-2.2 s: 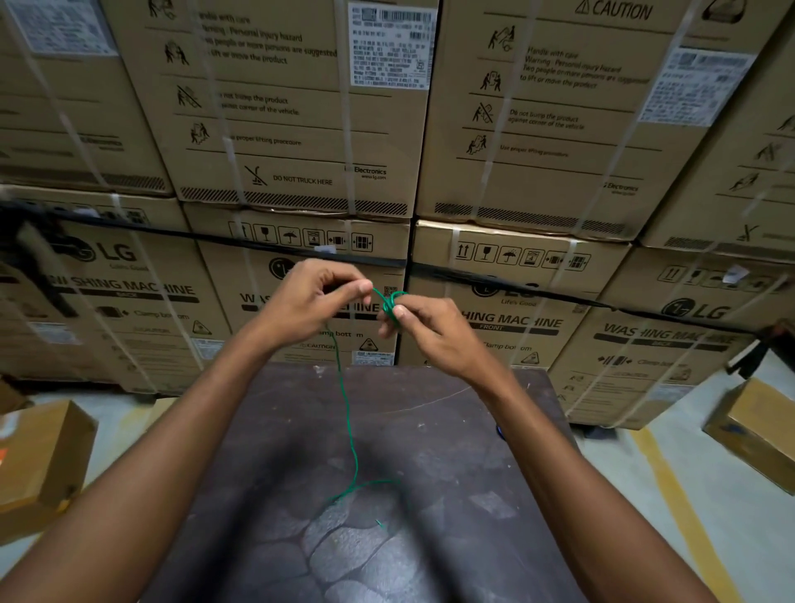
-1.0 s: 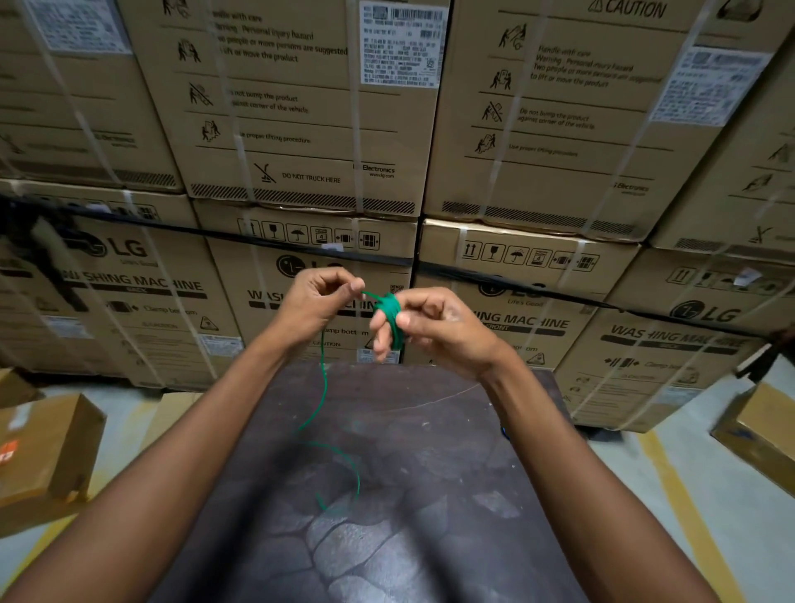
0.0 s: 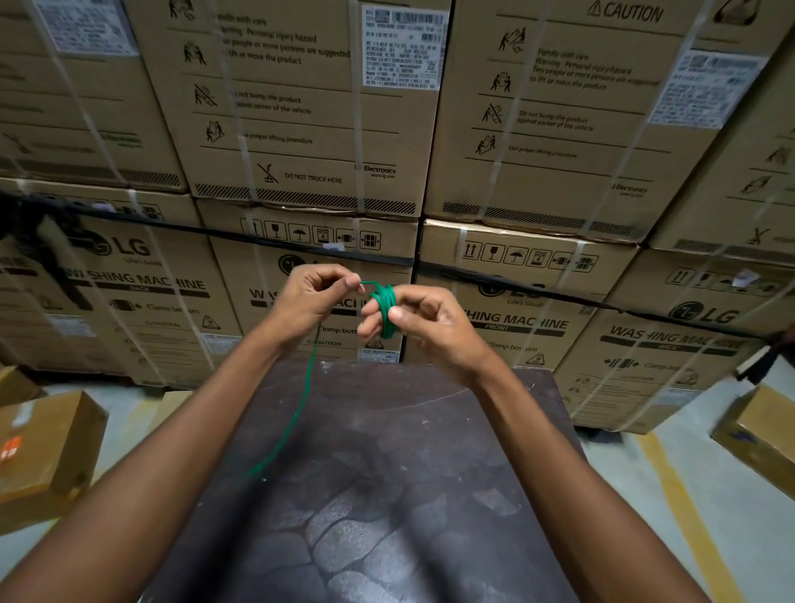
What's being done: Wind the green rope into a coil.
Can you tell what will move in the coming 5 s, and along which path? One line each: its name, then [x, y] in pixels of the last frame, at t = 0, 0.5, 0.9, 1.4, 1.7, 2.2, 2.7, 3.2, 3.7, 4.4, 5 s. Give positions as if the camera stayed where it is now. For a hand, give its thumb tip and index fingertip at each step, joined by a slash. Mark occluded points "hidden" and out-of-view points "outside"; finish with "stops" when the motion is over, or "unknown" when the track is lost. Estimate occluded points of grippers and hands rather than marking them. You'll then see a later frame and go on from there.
green rope: [386, 308] [407, 258] [377, 321] [411, 239] [402, 273] [385, 318] [409, 266] [379, 334] [389, 326] [379, 329] [382, 330]
left hand: [362, 280]/[365, 293] [387, 342]/[398, 353] [357, 281]/[362, 298] [387, 334]/[401, 346] [381, 323]/[388, 327] [367, 295]/[373, 298] [383, 341]/[393, 343] [362, 321]/[371, 312] [378, 306]/[392, 292] [367, 327]/[377, 312] [372, 334]/[380, 326]
right hand: [388, 312]/[367, 309] [407, 272]/[394, 260] [382, 333]/[369, 334] [415, 242]/[397, 228] [400, 289]/[391, 280] [391, 318]/[370, 315] [407, 280]/[396, 269] [380, 340]/[377, 353] [397, 314]/[386, 327] [394, 309]/[380, 318] [392, 311]/[381, 322]

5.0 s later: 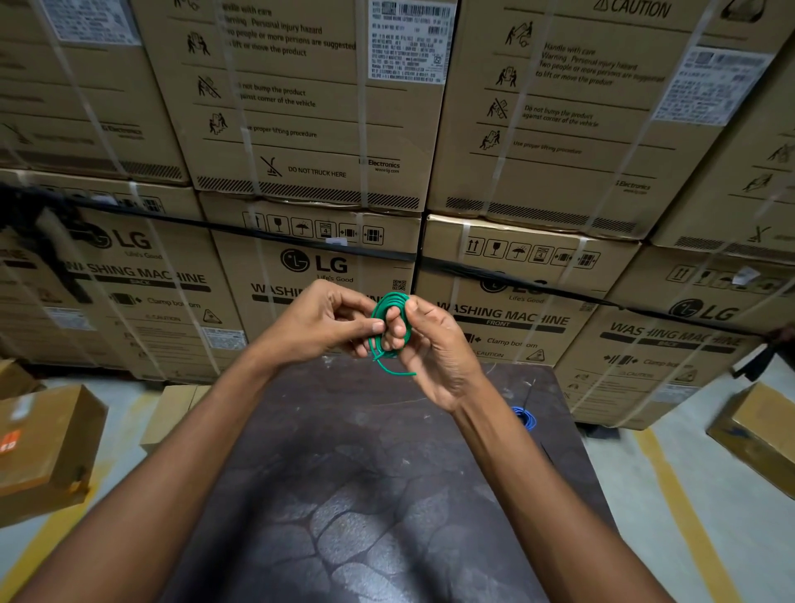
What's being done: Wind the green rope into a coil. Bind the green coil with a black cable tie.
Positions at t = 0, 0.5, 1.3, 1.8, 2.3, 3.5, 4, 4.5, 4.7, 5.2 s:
green rope: [390, 323] [379, 300] [380, 285] [381, 293] [376, 305] [388, 338] [410, 333] [408, 341] [407, 338] [435, 359]
left hand: [381, 327]/[388, 319] [370, 301]/[376, 294] [370, 294]/[378, 289] [373, 299]/[379, 290] [372, 316]/[378, 314] [388, 325]/[392, 313] [408, 321]/[412, 309] [404, 330]/[409, 320] [404, 327]/[407, 318] [431, 349]/[432, 343]
right hand: [400, 304]/[390, 315] [422, 294]/[406, 306] [398, 313]/[398, 316] [405, 306]/[406, 309] [392, 316]/[403, 315] [398, 330]/[408, 325] [421, 326]/[426, 324] [419, 332]/[423, 330] [417, 330]/[423, 325] [471, 365]/[466, 361]

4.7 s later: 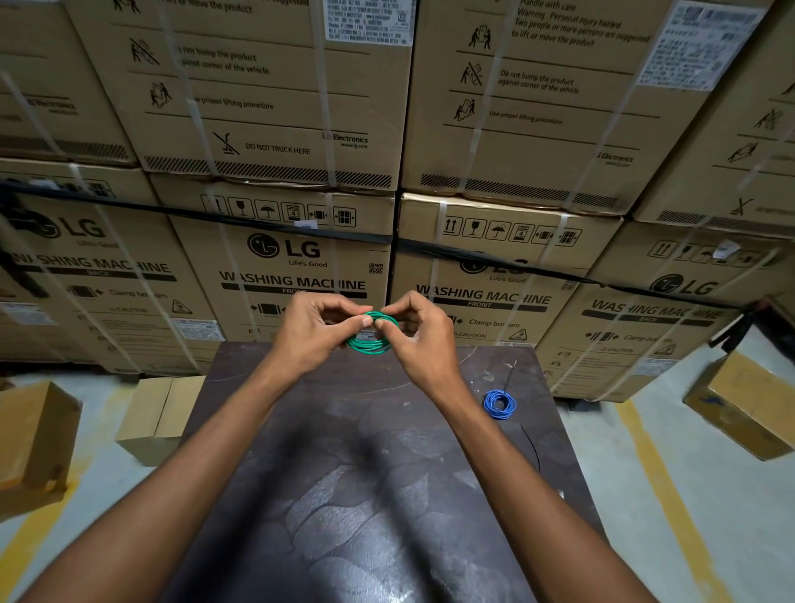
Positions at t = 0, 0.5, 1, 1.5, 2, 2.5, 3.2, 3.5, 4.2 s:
green rope: [371, 333] [405, 352] [479, 418] [494, 431] [492, 430] [464, 425] [427, 423] [418, 421] [412, 420]
black cable tie: [533, 448] [533, 448] [533, 448] [532, 446] [530, 441] [504, 421] [438, 393] [418, 396] [430, 387]
left hand: [369, 321]/[370, 312] [401, 342]/[402, 336] [474, 409]/[477, 406] [489, 423]/[491, 420] [485, 420]/[487, 417] [457, 415]/[460, 412] [420, 410]/[422, 407] [411, 407]/[415, 403] [408, 407]/[409, 403]
right hand: [382, 324]/[388, 319] [444, 357]/[438, 353] [534, 461]/[529, 460] [540, 474]/[533, 474] [527, 457]/[527, 457] [514, 397]/[512, 393] [453, 365]/[457, 363] [430, 376]/[432, 371] [439, 374]/[442, 371]

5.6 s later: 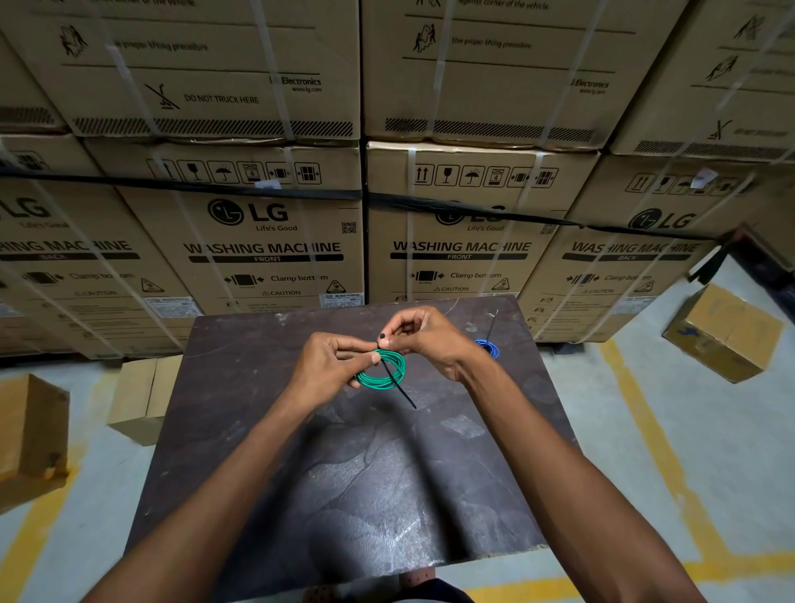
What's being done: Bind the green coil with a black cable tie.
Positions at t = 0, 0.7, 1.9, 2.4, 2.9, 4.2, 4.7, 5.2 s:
black cable tie: [394, 379] [382, 366] [374, 358] [376, 351] [374, 352] [372, 356] [378, 359] [385, 345]
right hand: [382, 350]/[382, 341] [393, 381]/[387, 368] [383, 368]/[381, 367] [382, 359]/[382, 357] [385, 365]/[381, 360] [376, 347]/[373, 349] [388, 341]/[386, 343] [394, 321]/[389, 325]

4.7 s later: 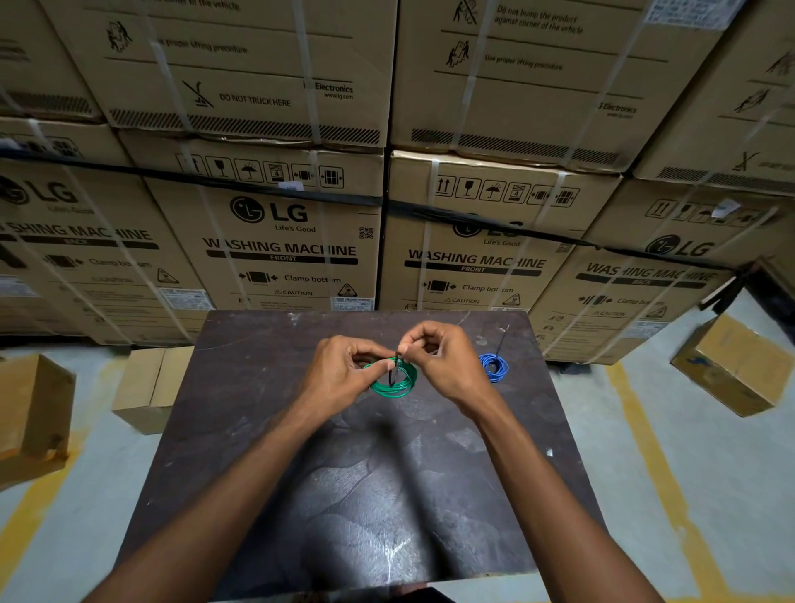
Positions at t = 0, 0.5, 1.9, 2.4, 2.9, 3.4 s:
green rope: [393, 377] [395, 375] [400, 367] [429, 366] [513, 400] [506, 398]
black cable tie: [394, 367] [402, 354] [404, 317] [438, 345] [526, 381] [522, 379]
left hand: [389, 363]/[395, 354] [391, 362]/[396, 353] [394, 354]/[398, 342] [426, 352]/[432, 344] [500, 396]/[502, 384] [494, 395]/[491, 389]
right hand: [404, 350]/[403, 352] [411, 329]/[407, 333] [406, 323]/[405, 324] [448, 350]/[439, 340] [525, 404]/[526, 398] [518, 401]/[519, 398]

